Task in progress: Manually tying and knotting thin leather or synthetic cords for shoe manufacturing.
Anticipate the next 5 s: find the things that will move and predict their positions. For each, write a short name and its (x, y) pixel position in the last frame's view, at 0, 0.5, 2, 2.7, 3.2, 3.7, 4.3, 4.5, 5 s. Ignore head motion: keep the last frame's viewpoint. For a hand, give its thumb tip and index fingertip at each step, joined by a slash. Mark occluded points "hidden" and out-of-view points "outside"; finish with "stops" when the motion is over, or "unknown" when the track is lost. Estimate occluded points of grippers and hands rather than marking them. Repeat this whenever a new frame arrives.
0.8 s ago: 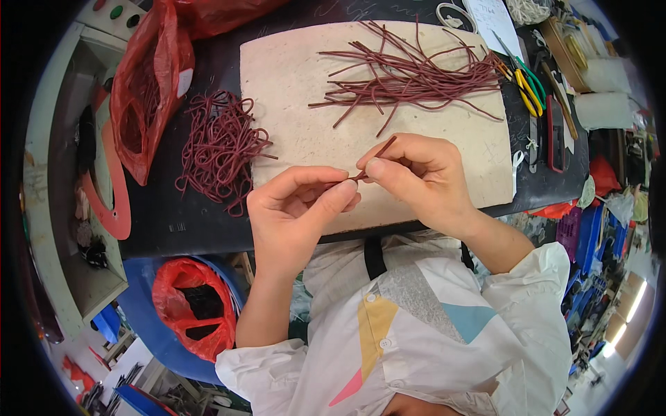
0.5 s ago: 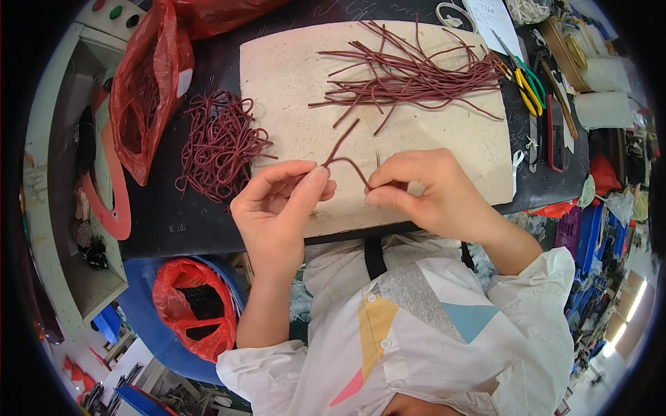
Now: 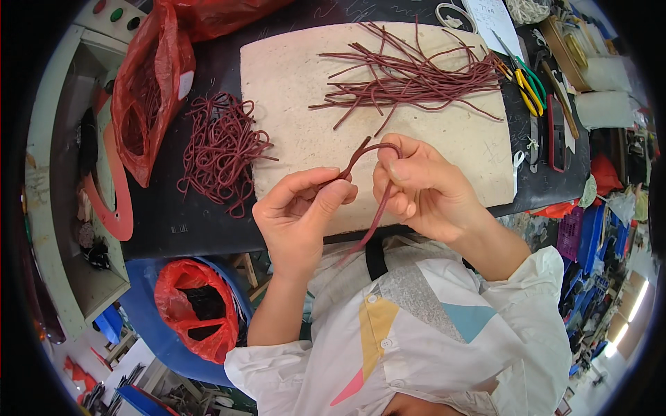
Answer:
thin maroon cord: (393, 152) (375, 199) (362, 216) (353, 189) (349, 198) (350, 199) (348, 196) (345, 193) (339, 198)
left hand: (343, 191)/(336, 172) (364, 205)/(363, 199) (352, 213)/(348, 204) (344, 209)/(348, 202) (331, 197)/(338, 194) (337, 196)/(342, 191) (336, 197)/(336, 188) (331, 194)/(329, 182) (322, 198)/(325, 189)
right hand: (394, 166)/(390, 159) (372, 154)/(364, 118) (372, 209)/(367, 201) (375, 185)/(370, 176) (371, 191)/(360, 174) (368, 186)/(356, 176) (366, 187)/(363, 179) (359, 196)/(357, 186) (358, 205)/(355, 193)

